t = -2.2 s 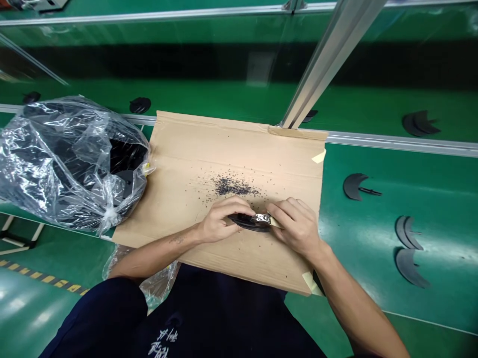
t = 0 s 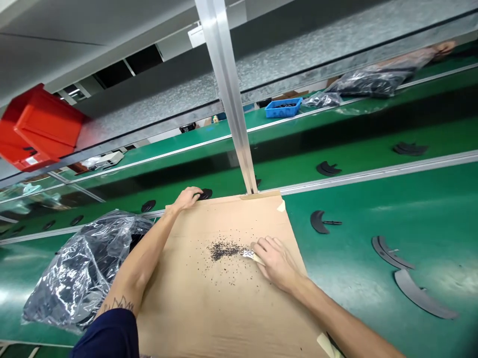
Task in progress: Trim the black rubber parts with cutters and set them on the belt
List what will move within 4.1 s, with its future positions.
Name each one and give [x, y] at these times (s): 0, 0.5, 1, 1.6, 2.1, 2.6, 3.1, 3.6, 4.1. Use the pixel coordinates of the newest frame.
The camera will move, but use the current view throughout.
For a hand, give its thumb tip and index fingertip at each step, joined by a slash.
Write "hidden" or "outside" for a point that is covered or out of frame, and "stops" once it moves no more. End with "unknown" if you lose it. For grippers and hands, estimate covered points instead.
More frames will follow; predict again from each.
cutters with pale yellow handles: [252, 256] [254, 260] [258, 253] [255, 248] [260, 242] [259, 242] [259, 242] [263, 255] [264, 260]
stack of black rubber parts: [203, 194] [184, 197] stops
stack of black rubber parts: hidden [237, 185] [233, 184] [234, 259] [240, 250] [241, 249] [240, 249] [246, 262] [246, 274]
black rubber oval piece: hidden hidden hidden hidden hidden hidden [130, 239] [199, 246] [307, 232]
left hand: [199, 196]/[204, 196] [243, 183]/[241, 178] [234, 178]/[233, 174] [211, 269]/[218, 250] [133, 242]/[131, 242] [131, 236]/[124, 245] [121, 234]/[113, 245] [212, 252]/[212, 255] [308, 232]/[315, 226]
right hand: [258, 255]/[251, 252] [260, 260]/[253, 257] [258, 253]/[252, 250] [237, 252]/[243, 253] [243, 245]/[248, 247] [243, 243]/[250, 246] [243, 244]/[249, 245] [246, 257]/[255, 258] [246, 266]/[252, 262]

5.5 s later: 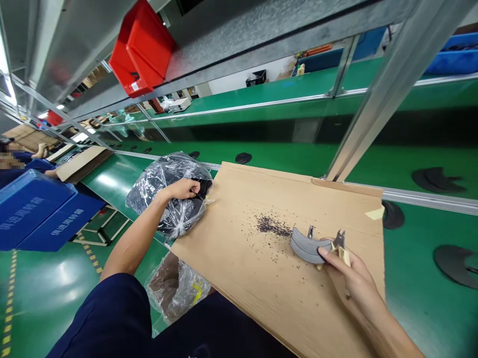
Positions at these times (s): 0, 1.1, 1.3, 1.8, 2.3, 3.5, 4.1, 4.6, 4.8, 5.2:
cutters with pale yellow handles: [342, 250] [329, 261] [325, 261] [323, 267] [320, 292] [312, 278] [305, 278] [305, 279] [308, 268] [315, 259]
stack of black rubber parts: [308, 248] [297, 254] [295, 254] [295, 259] [295, 268] [276, 269] [276, 272] [275, 273] [273, 272] [278, 250]
left hand: [194, 195]/[196, 194] [289, 242]/[287, 241] [288, 242]/[286, 241] [290, 248]/[294, 242] [297, 269]/[306, 259] [292, 268]/[294, 269] [291, 271]/[292, 270] [291, 271]/[289, 271] [290, 269]/[291, 269] [283, 236]/[284, 234]
right hand: [313, 244]/[320, 245] [305, 253]/[309, 258] [302, 254]/[302, 254] [301, 256]/[306, 263] [303, 275]/[295, 270] [304, 267]/[297, 264] [300, 266]/[296, 263] [301, 264]/[300, 270] [310, 260]/[304, 262] [314, 257]/[308, 251]

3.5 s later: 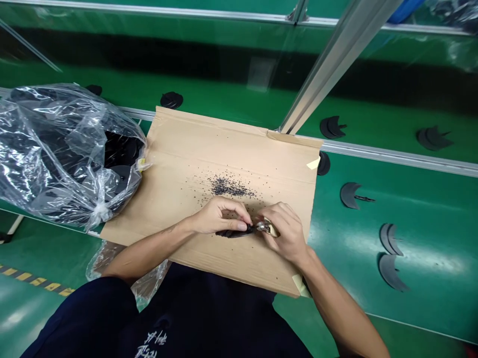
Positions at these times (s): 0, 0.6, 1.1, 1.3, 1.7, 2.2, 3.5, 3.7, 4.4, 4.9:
cutters with pale yellow handles: [267, 228] [260, 228] [260, 228] [263, 218] [269, 209] [282, 215] [283, 213] [283, 221] [262, 220] [260, 219]
stack of black rubber parts: [235, 230] [234, 232] [233, 233] [231, 231] [236, 209] [249, 209] [252, 208] [247, 215] [248, 221] [247, 220]
left hand: [250, 228]/[251, 225] [249, 229]/[249, 226] [248, 228]/[246, 226] [247, 226]/[248, 224] [241, 196]/[242, 191] [244, 203]/[247, 195] [248, 205]/[251, 190] [250, 223]/[247, 214] [249, 224]/[241, 219] [244, 220]/[242, 219]
right hand: [260, 219]/[254, 218] [256, 219]/[252, 216] [257, 216]/[256, 221] [265, 211]/[259, 213] [268, 207]/[263, 203] [263, 214]/[266, 216] [266, 208]/[270, 214] [266, 218]/[263, 218] [264, 213]/[257, 211] [265, 211]/[258, 213]

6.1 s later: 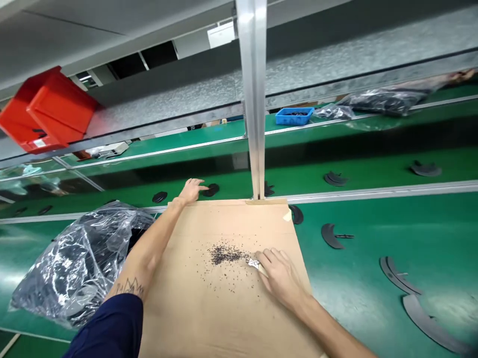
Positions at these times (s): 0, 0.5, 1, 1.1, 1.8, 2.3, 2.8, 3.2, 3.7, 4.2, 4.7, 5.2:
cutters with pale yellow handles: [257, 265] [257, 270] [261, 265] [267, 260] [264, 254] [263, 254] [256, 267] [253, 274] [253, 275] [257, 292] [258, 295] [257, 271]
stack of black rubber parts: [211, 189] [197, 193] stops
stack of black rubber parts: [268, 189] [246, 190] [235, 185] [232, 184] [247, 257] [247, 258] [238, 274] [238, 288] [238, 285] [239, 281] [238, 286] [232, 276]
black rubber oval piece: hidden hidden hidden hidden hidden [147, 235] [231, 268] [235, 284] [234, 281] hidden hidden hidden
left hand: [201, 191]/[208, 188] [248, 190]/[250, 188] unknown
right hand: [261, 264]/[255, 259] [263, 271]/[255, 264] [264, 267]/[257, 261] [263, 259]/[257, 254] [247, 252]/[255, 259] [247, 252]/[252, 258] [240, 266]/[250, 274] [237, 276]/[241, 281] [237, 273]/[237, 277] [246, 281]/[239, 282] [244, 283]/[237, 284] [249, 267]/[244, 265]

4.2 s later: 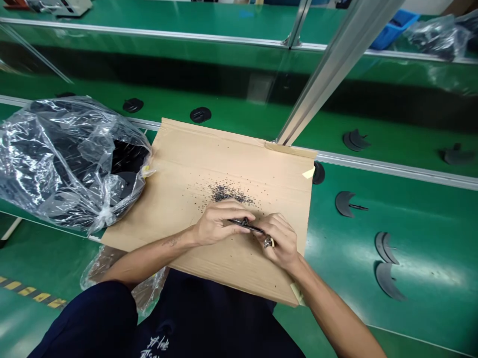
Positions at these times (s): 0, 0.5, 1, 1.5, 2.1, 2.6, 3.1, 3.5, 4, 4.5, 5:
cutters with pale yellow handles: [269, 242] [271, 246] [272, 223] [260, 223] [262, 217] [265, 219] [264, 229] [260, 225] [259, 225] [263, 213] [270, 222]
stack of black rubber parts: [247, 225] [246, 230] [241, 220] [242, 222] [238, 225] [238, 210] [243, 224] [246, 226] [245, 225] [240, 214] [252, 211]
left hand: [252, 229]/[257, 218] [252, 236]/[256, 222] [246, 225]/[249, 216] [246, 227]/[253, 220] [245, 227]/[258, 216] [239, 212]/[234, 201] [236, 216]/[247, 217] [242, 221]/[251, 220] [243, 225]/[251, 221] [241, 217]/[248, 201] [252, 213]/[256, 206]
right hand: [258, 229]/[250, 229] [256, 231]/[249, 231] [263, 217]/[257, 213] [260, 220]/[252, 216] [263, 214]/[260, 210] [260, 215]/[255, 210] [258, 220]/[254, 217] [261, 216]/[255, 216] [263, 216]/[255, 217] [266, 211]/[261, 206] [257, 216]/[253, 205]

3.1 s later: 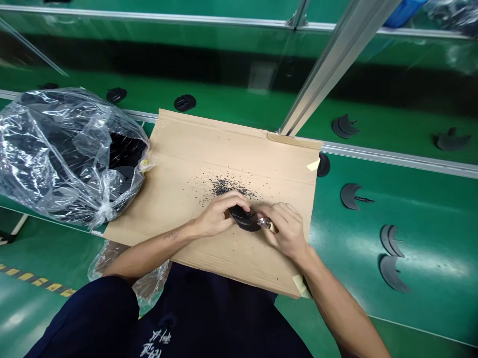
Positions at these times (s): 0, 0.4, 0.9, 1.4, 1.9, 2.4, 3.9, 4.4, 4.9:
cutters with pale yellow handles: [267, 223] [263, 219] [262, 219] [266, 206] [273, 216] [281, 219] [274, 215] [268, 210] [263, 206]
stack of black rubber parts: [245, 218] [248, 220] [247, 219] [243, 208] [254, 205] [243, 156] [219, 106] stops
left hand: [238, 211]/[249, 212] [244, 216]/[253, 215] [245, 219]/[253, 215] [243, 211]/[251, 195] [254, 208]/[258, 200] [252, 150]/[255, 153] unknown
right hand: [261, 214]/[256, 211] [264, 211]/[258, 210] [266, 210]/[257, 211] [269, 205]/[263, 200] [259, 210]/[255, 199] [277, 211]/[269, 197] [268, 209]/[259, 198] unknown

